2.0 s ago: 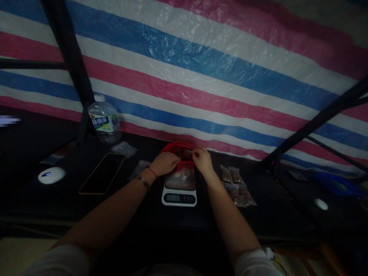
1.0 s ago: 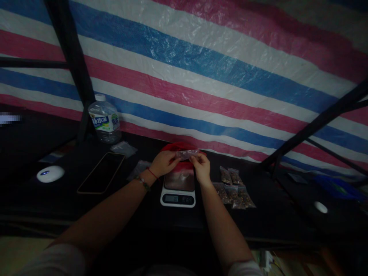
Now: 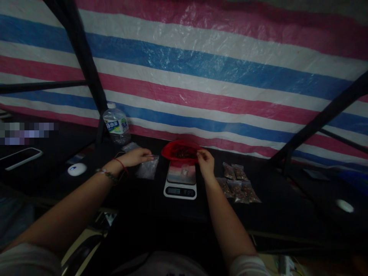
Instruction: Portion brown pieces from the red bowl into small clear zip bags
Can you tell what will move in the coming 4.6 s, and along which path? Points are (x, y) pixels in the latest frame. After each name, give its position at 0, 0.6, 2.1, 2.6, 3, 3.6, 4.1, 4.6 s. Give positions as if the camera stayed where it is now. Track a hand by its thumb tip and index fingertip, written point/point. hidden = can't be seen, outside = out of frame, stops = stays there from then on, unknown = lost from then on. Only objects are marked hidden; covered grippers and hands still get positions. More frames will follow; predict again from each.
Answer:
small clear zip bag: (224, 188) (224, 188) (215, 177) (189, 155) (185, 152) (184, 160) stops
left hand: (154, 159)/(149, 161) (150, 159)/(148, 161) (157, 166)/(158, 155) (185, 152)/(187, 150) (182, 150)/(182, 151) (185, 156)/(185, 157) (185, 155)/(185, 158) (182, 158)/(181, 161)
right hand: (199, 153)/(198, 152) (155, 173)/(159, 156) (215, 180)/(213, 172) (189, 151)/(188, 148) (194, 153)/(192, 152) (183, 160)/(182, 152) (186, 156)/(184, 156) (191, 156)/(189, 160)

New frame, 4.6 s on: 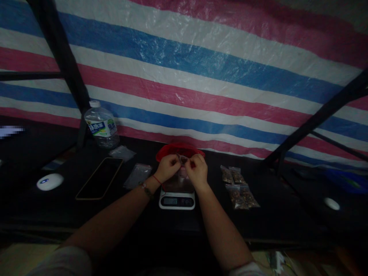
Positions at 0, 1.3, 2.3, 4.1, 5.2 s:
small clear zip bag: (183, 167) (177, 154) (171, 153) (137, 177) hidden
left hand: (179, 163)/(179, 167) (166, 156)/(172, 145) (164, 154)/(170, 144) (135, 164)/(136, 168) (151, 177)/(152, 166)
right hand: (189, 161)/(187, 165) (185, 156)/(184, 152) (179, 148)/(175, 147) (196, 156)/(196, 155) (197, 156)/(196, 154)

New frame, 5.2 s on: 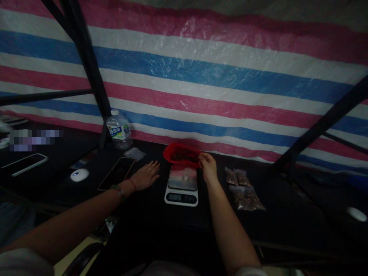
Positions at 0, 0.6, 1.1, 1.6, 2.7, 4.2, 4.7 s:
small clear zip bag: (231, 176) (228, 173) (206, 154) (193, 160) (185, 168) (186, 158) (191, 153)
left hand: (158, 176)/(160, 167) (158, 173)/(159, 163) (175, 156)/(178, 152) (188, 158)/(187, 158) (186, 162)/(187, 163) (181, 159)/(181, 163) (174, 153)/(175, 156)
right hand: (199, 156)/(199, 155) (227, 175)/(229, 174) (210, 154)/(209, 151) (197, 155)/(195, 154) (186, 167)/(187, 162) (195, 160)/(196, 154) (198, 159)/(200, 156)

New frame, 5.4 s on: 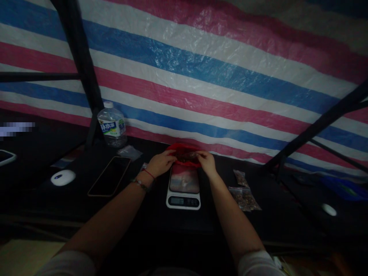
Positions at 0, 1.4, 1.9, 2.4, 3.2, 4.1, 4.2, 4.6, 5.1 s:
small clear zip bag: (187, 156) (188, 156) (189, 157) (154, 169) hidden (145, 171) stops
small clear zip bag: (240, 179) (240, 179) (240, 179) (240, 179) (240, 179) (218, 164) (215, 162) (204, 155) (188, 159)
left hand: (174, 161)/(178, 162) (176, 165)/(179, 165) (183, 163)/(183, 157) (156, 155)/(157, 156) (159, 173)/(158, 163) (159, 170)/(159, 157) (161, 166)/(162, 153) (187, 157)/(190, 149) (185, 158)/(184, 159)
right hand: (198, 154)/(195, 153) (200, 153)/(197, 151) (199, 158)/(200, 156) stops

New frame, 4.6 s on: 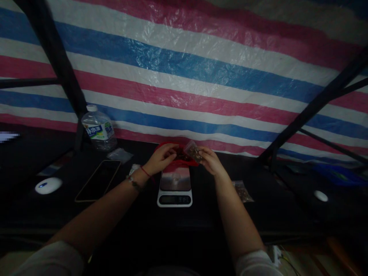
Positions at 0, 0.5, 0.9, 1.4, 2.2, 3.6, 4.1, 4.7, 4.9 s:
small clear zip bag: (193, 152) (178, 157) (176, 170) (176, 171) (176, 169) (182, 154) (173, 155) (173, 151) (173, 150)
left hand: (175, 155)/(178, 147) (174, 156)/(174, 158) (176, 161)/(177, 163) (175, 162)/(176, 163) (176, 165)/(176, 168) (169, 168)/(170, 166) (170, 167)/(170, 167) (177, 170)/(177, 171) (176, 168)/(176, 170)
right hand: (200, 153)/(197, 149) (187, 156)/(187, 154) (174, 167)/(174, 158) (176, 164)/(173, 160) (178, 165)/(177, 167) (189, 155)/(190, 153) (180, 151)/(178, 150) (180, 145)/(177, 144) (180, 145)/(178, 143)

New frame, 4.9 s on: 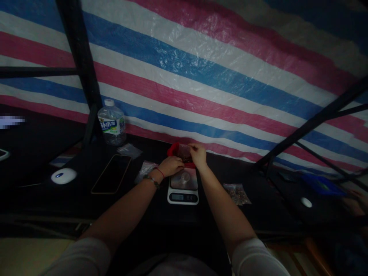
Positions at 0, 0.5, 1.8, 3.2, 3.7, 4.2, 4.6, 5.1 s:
small clear zip bag: (184, 151) (184, 150) (198, 164) (155, 178) (160, 174) stops
clear zip bags of brown pieces: (237, 195) (237, 195) (237, 195) (237, 195) (235, 194) (234, 194) (231, 193) (222, 191)
left hand: (184, 168)/(183, 170) (179, 158)/(181, 157) (180, 158)/(178, 154) (153, 167)/(157, 160) (156, 170)/(155, 164) (153, 164)/(154, 161) (157, 175)/(156, 166) (158, 171)/(156, 165)
right hand: (191, 146)/(188, 145) (191, 147)/(188, 144) (196, 162)/(197, 158) (223, 190)/(220, 186) (236, 198)/(233, 195) (237, 198)/(236, 192) (227, 195)/(233, 187) (223, 188)/(229, 181)

